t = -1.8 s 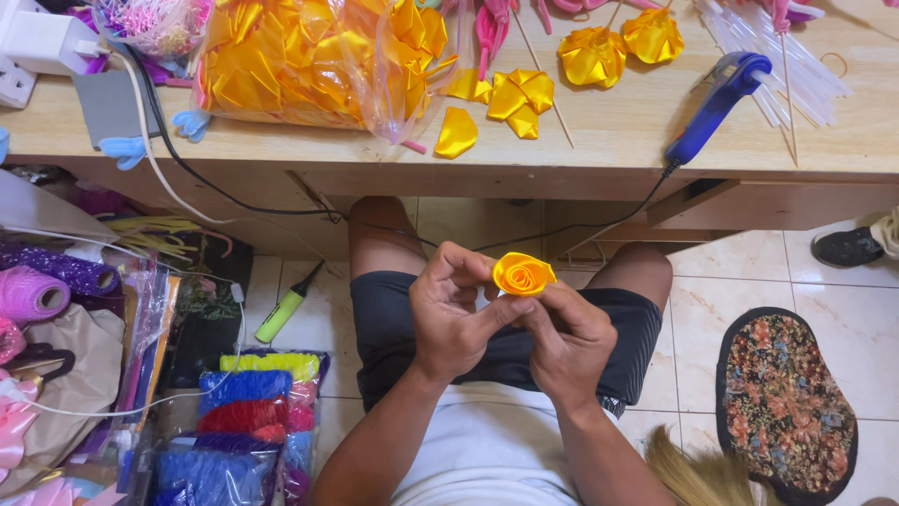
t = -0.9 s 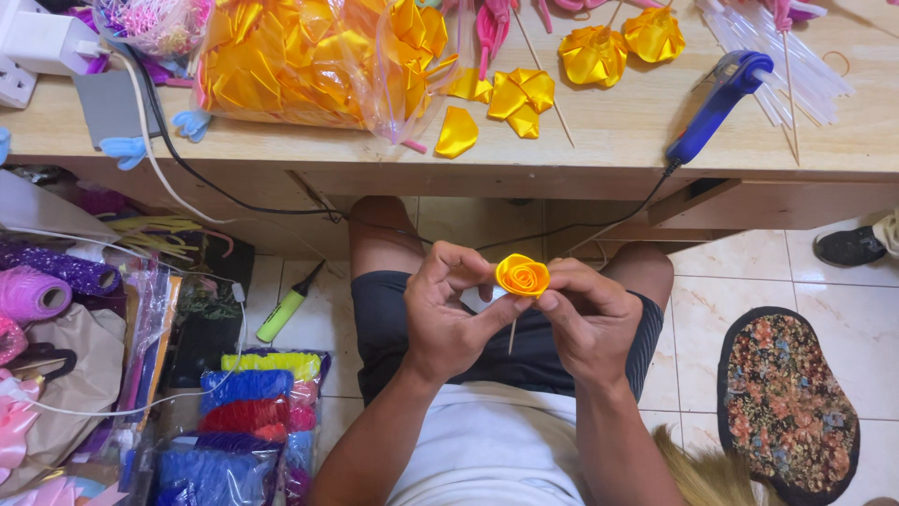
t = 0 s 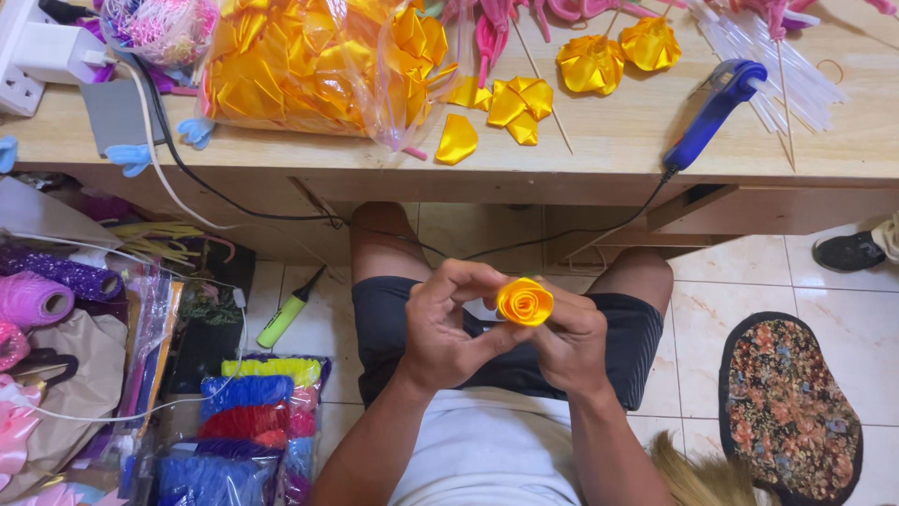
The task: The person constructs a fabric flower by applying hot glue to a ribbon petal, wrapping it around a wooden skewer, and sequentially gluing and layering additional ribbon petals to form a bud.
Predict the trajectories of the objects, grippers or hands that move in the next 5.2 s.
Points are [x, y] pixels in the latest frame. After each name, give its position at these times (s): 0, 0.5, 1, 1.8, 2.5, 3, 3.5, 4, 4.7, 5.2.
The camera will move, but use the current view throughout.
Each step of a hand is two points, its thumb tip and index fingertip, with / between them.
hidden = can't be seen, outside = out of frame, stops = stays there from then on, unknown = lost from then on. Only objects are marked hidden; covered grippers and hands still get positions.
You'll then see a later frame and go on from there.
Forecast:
yellow ribbon rose on a wooden skewer: [524, 302] [504, 296] [434, 268] [472, 287] [461, 263] [438, 251] [437, 257] [439, 259] [426, 255] [415, 256]
yellow ribbon petal: [455, 141] [455, 141] [450, 144] [533, 283] [515, 256] [494, 245] [492, 246] [494, 245] [483, 237] [481, 240]
blue hot glue gun: [716, 108] [716, 108] [716, 108] [716, 108] [719, 104] [636, 242] [591, 273] [591, 272] [574, 296] [570, 297]
left hand: [529, 330]/[501, 284] [502, 317]/[484, 282] [437, 291]/[421, 250] [517, 284]/[510, 276] [503, 267]/[494, 261] [488, 253]/[478, 245] [485, 257]/[476, 249] [487, 261]/[478, 251] [477, 253]/[465, 245] [471, 255]/[461, 247]
right hand: [506, 325]/[505, 314] [488, 315]/[489, 306] [456, 165]/[441, 160] [584, 283]/[546, 249] [683, 104]/[703, 104] [613, 263]/[596, 262] [567, 286]/[566, 299] [573, 286]/[570, 300] [566, 307]/[571, 325] [557, 316]/[570, 330]

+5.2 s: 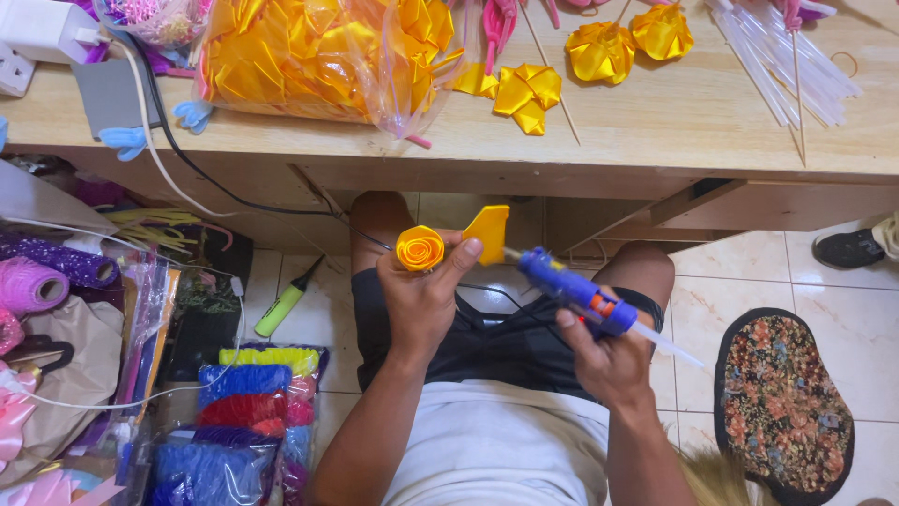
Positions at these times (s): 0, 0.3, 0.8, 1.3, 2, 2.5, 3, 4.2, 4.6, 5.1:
yellow ribbon rose on a wooden skewer: [419, 249] [424, 261] [454, 278] [493, 300] [535, 274] [847, 249] [560, 284] [541, 279] stops
yellow ribbon petal: [487, 233] [496, 251] [525, 277] [549, 306] [544, 338] [508, 277] [514, 286] [526, 296] [521, 299] [510, 295]
blue hot glue gun: [576, 292] [694, 211] [727, 97] [722, 104] stops
left hand: [475, 248]/[466, 240] [481, 260]/[476, 257] [511, 286]/[500, 284] [537, 316]/[520, 313] [537, 330]/[533, 327] [494, 277]/[496, 273] [504, 285]/[507, 284] [513, 305]/[516, 283] [533, 322]/[511, 278] [528, 327]/[508, 280]
right hand: [561, 311]/[574, 325] [667, 216]/[675, 188] [695, 92]/[710, 127] [635, 236]/[647, 198] [512, 305]/[505, 294] [766, 255]/[776, 251] [544, 285]/[538, 292] [533, 300]/[524, 284] stops

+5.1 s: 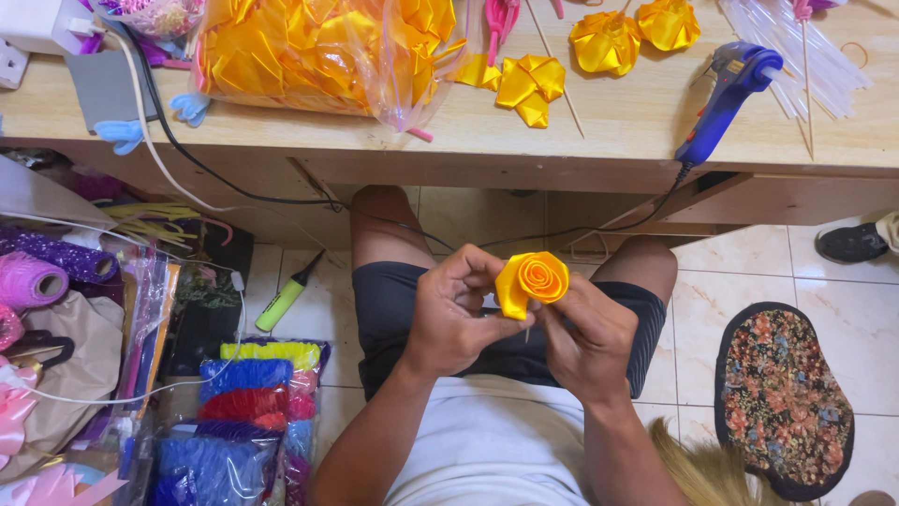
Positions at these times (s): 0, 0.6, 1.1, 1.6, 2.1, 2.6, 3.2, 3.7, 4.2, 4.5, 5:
yellow ribbon rose on a wooden skewer: [541, 278] [535, 287] [538, 291] [533, 283] [529, 287] [541, 315] [518, 335] [508, 331] [470, 304] [446, 289] [461, 279]
yellow ribbon petal: [534, 112] [534, 112] [534, 112] [534, 112] [534, 112] [534, 112] [534, 112] [534, 112] [534, 112] [529, 112] [558, 193]
left hand: [528, 323]/[509, 275] [530, 318]/[513, 296] [537, 323]/[493, 284] [531, 307]/[483, 282] [524, 309]/[479, 277] [550, 342]/[497, 302] [573, 384]/[564, 331] [561, 358]/[545, 333] [521, 287]/[510, 288] [484, 274]/[463, 292] [501, 257]/[497, 266]
right hand: [535, 298]/[528, 284] [534, 305]/[525, 291] [534, 313]/[534, 294] [534, 306]/[538, 292] [559, 305]/[562, 285] [567, 320]/[564, 286] [511, 342]/[511, 326] [499, 354]/[495, 328] [515, 269]/[509, 252] [519, 171]/[529, 119] [575, 188]/[593, 160]

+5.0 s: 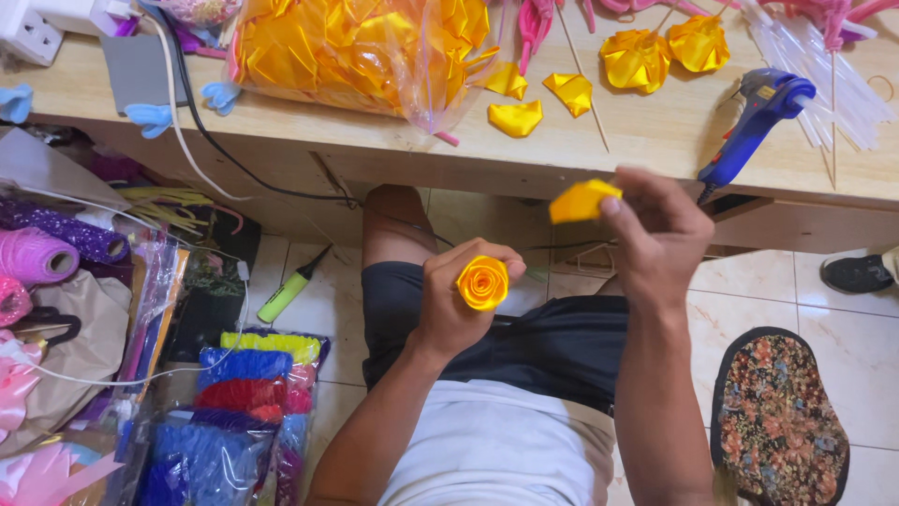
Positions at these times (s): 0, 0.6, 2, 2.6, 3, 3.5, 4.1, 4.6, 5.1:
yellow ribbon rose on a wooden skewer: [482, 282] [513, 310] [461, 261] [460, 261] [457, 259] [447, 261] [469, 288] [471, 280] [525, 311]
yellow ribbon petal: [583, 202] [565, 306] [529, 254] [528, 254] [527, 248] [523, 245] [551, 281] [548, 279] [575, 319]
blue hot glue gun: [754, 121] [754, 121] [629, 289] [619, 302] [603, 316] [602, 313] [771, 105] [762, 112] [762, 112]
left hand: [524, 262]/[519, 272] [555, 308]/[560, 295] [517, 254]/[508, 244] [518, 252]/[509, 241] [515, 248]/[508, 241] [509, 245]/[502, 243] [535, 279]/[527, 280] [535, 278]/[530, 275] [545, 322]/[528, 320]
right hand: [598, 198]/[617, 172] [588, 278]/[598, 256] [600, 306]/[591, 310] [596, 312]/[591, 327] [584, 336]/[587, 318] [585, 329]/[593, 326] [736, 104]/[740, 108] [722, 134]/[800, 137] [512, 330]/[518, 296]

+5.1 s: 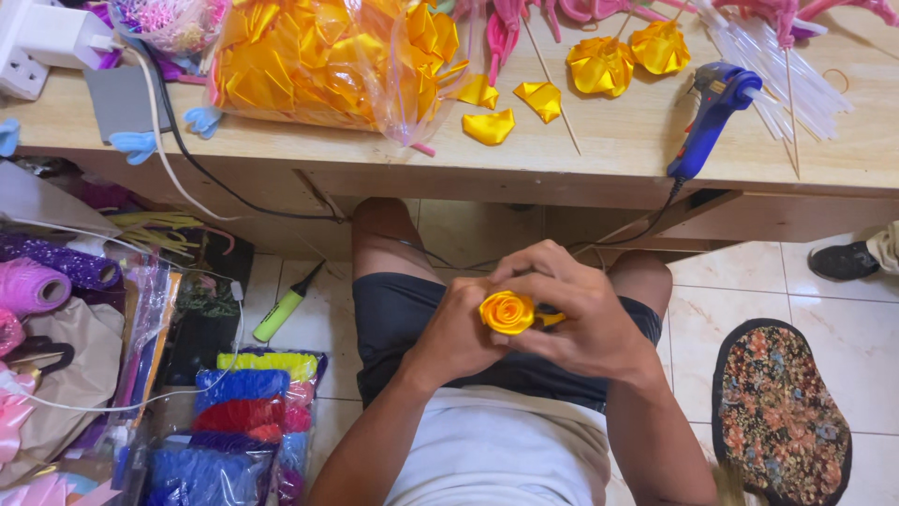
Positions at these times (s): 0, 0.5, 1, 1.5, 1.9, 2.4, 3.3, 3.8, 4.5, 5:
yellow ribbon rose on a wooden skewer: [506, 313] [578, 290] [637, 259] [557, 284] [536, 285] [531, 284] [527, 282] [517, 281] [513, 312] [517, 331]
yellow ribbon petal: [551, 318] [520, 291] [489, 264] [498, 278] [505, 292] [506, 302] hidden hidden hidden hidden
left hand: [527, 323]/[510, 322] [542, 316]/[543, 312] [481, 268]/[480, 259] [496, 279]/[494, 281] [509, 291]/[505, 294] [509, 298]/[508, 297] [527, 313]/[508, 285] [508, 298]/[480, 271] [513, 330]/[483, 278] [537, 390]/[523, 276]
right hand: [492, 332]/[496, 298] [534, 322]/[538, 317] [591, 280]/[587, 265] [536, 291]/[532, 292] [530, 299]/[520, 297] [527, 305]/[516, 295] [524, 311]/[513, 300] [511, 316]/[504, 306] [509, 326]/[508, 315] [508, 375]/[508, 337]

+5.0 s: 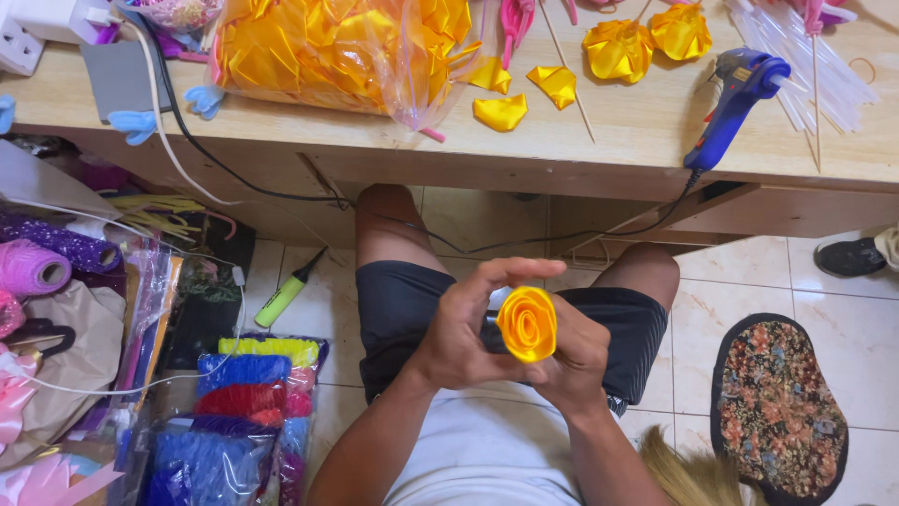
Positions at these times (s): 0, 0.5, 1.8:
yellow ribbon rose on a wooden skewer: [527, 323] [515, 330] [523, 355]
left hand: [549, 384]/[537, 268] [568, 350]/[542, 340] [573, 395]/[552, 344]
right hand: [516, 367]/[516, 329] [509, 327]/[504, 324] [530, 344]/[531, 356]

